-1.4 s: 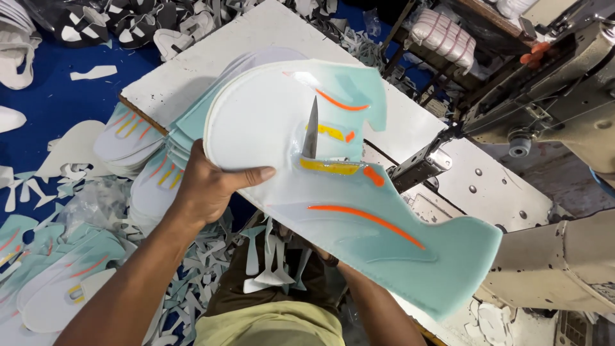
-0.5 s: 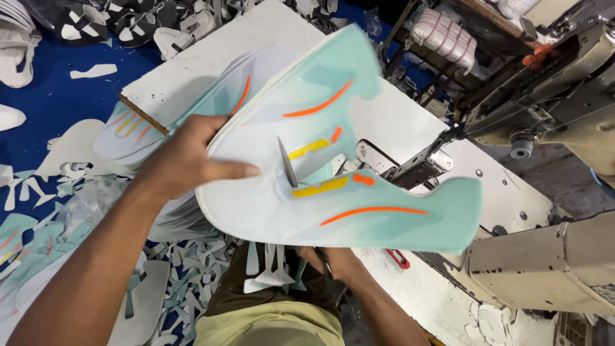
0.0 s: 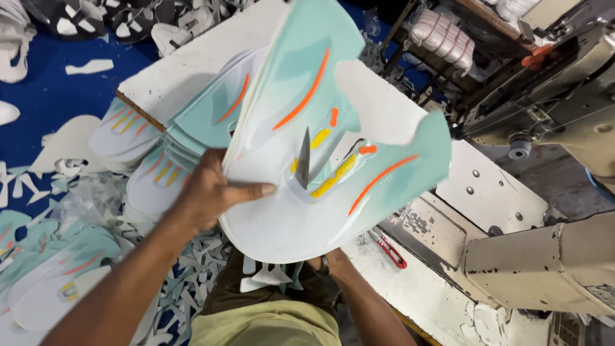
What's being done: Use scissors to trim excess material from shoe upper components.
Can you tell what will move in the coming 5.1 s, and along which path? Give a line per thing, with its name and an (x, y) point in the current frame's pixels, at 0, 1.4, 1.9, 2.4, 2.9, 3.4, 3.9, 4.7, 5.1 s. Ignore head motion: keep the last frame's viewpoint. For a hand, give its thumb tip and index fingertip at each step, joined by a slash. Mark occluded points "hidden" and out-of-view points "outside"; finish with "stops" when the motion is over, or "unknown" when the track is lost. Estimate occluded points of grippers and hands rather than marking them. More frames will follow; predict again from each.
large black-handled scissors: (304, 177) (296, 167) (298, 165) (299, 165) (302, 171) (298, 173) (306, 179) (307, 186) (295, 184)
mint and white shoe upper: (317, 168) (285, 153) (288, 153) (290, 159) (299, 179) (300, 184) (289, 204) (286, 205) (239, 215)
left hand: (272, 195)/(273, 169) (264, 169)/(254, 142) (269, 175)/(255, 143) (273, 185)/(257, 150) (271, 196)/(261, 158) (266, 198)/(262, 163) (250, 193)/(252, 154) (252, 191)/(256, 160) (184, 213)/(183, 153)
right hand: (301, 240)/(301, 223) (311, 238)/(305, 225) (305, 231)/(299, 213) (313, 224)/(309, 204) (319, 224)/(317, 207) (321, 235)/(320, 220) (326, 244)/(324, 230) (316, 249)/(315, 233) (299, 247)/(299, 237)

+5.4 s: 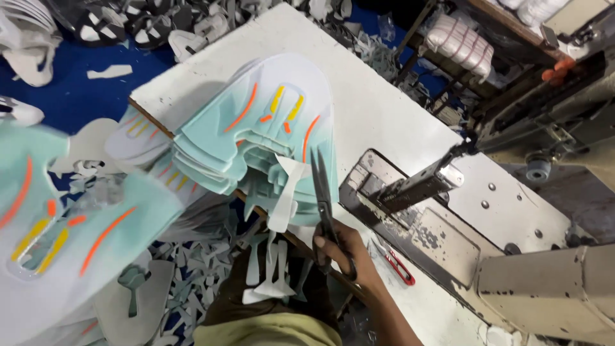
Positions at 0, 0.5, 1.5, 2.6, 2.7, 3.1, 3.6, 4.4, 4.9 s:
large black-handled scissors: (325, 211) (331, 204) (318, 212) (330, 178) (331, 176) (331, 181) (328, 187) (329, 210) (326, 210)
mint and white shoe upper: (53, 231) (67, 267) stops
mint and white shoe upper: (274, 120) (282, 112) (285, 86) (279, 111) (279, 108) (283, 115) (284, 119) (312, 146) (315, 153)
left hand: (118, 172)/(109, 142) (263, 121)/(229, 90) (241, 106)/(242, 79) (274, 170)/(276, 150) (276, 172)/(277, 153) (278, 180)/(281, 166) (278, 186)/(280, 170) (265, 189)/(273, 155) (266, 188)/(274, 141)
right hand: (316, 238)/(316, 240) (320, 226)/(317, 232) (315, 250)/(307, 238) (312, 243)/(313, 219) (310, 241)/(313, 221) (316, 235)/(315, 230) (326, 217)/(318, 205) (320, 251)/(313, 230) (315, 253)/(310, 230)

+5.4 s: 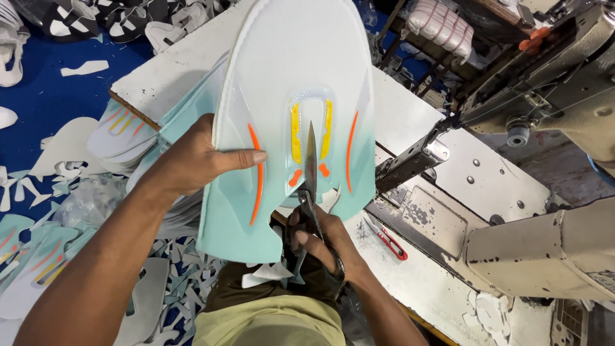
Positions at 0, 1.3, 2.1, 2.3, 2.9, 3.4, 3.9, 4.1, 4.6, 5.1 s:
large black-handled scissors: (307, 198) (311, 194) (317, 175) (312, 175) (308, 158) (307, 159) (309, 158) (294, 177) (310, 176) (290, 190)
mint and white shoe upper: (298, 139) (296, 156) (296, 170) (298, 172) (310, 184) (321, 184) (323, 179) (316, 186) (324, 174) (307, 171)
left hand: (262, 158)/(264, 140) (262, 176)/(268, 149) (275, 169)/(282, 153) (272, 170)/(274, 152) (274, 174)/(271, 146) (268, 178)/(261, 147) (262, 181)/(257, 161) (240, 180)/(243, 148) (259, 190)/(260, 162) (256, 182)/(255, 157)
right hand: (298, 236)/(294, 228) (299, 226)/(294, 218) (300, 220)/(294, 195) (302, 217)/(297, 191) (289, 209)/(286, 197) (284, 220)/(282, 216) (291, 230)/(287, 230) (297, 242)/(297, 230) (297, 243)/(298, 223) (305, 245)/(302, 236)

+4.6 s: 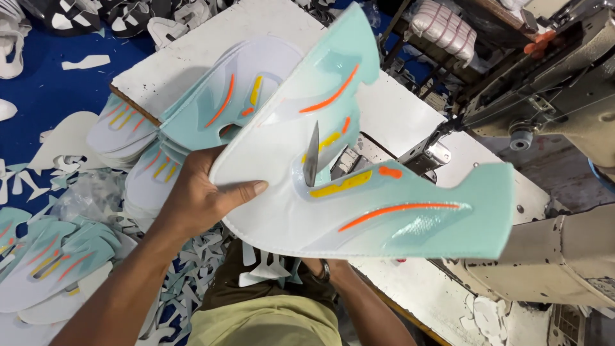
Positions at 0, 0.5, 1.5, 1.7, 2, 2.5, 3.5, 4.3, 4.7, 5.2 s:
large black-handled scissors: (310, 175) (291, 188) (305, 170) (309, 174) (306, 167) (304, 163) (307, 160) (313, 174) (311, 175) (306, 171)
mint and white shoe upper: (327, 173) (310, 169) (299, 152) (293, 156) (292, 152) (291, 158) (294, 173) (294, 191) (280, 195) (273, 189)
left hand: (261, 188)/(262, 160) (258, 180)/(257, 155) (269, 169)/(264, 154) (269, 169)/(263, 146) (272, 165)/(263, 140) (273, 170)/(264, 139) (280, 186)/(271, 151) (265, 195)/(268, 149) (252, 184)/(257, 148) (249, 184)/(254, 155)
right hand: (297, 242)/(298, 222) (305, 244)/(302, 234) (316, 234)/(307, 228) (316, 231)/(308, 225) (318, 229)/(311, 223) (323, 222)/(316, 215) (321, 210)/(316, 200) (322, 215)/(318, 202) (323, 229)/(320, 215) (309, 242)/(314, 222)

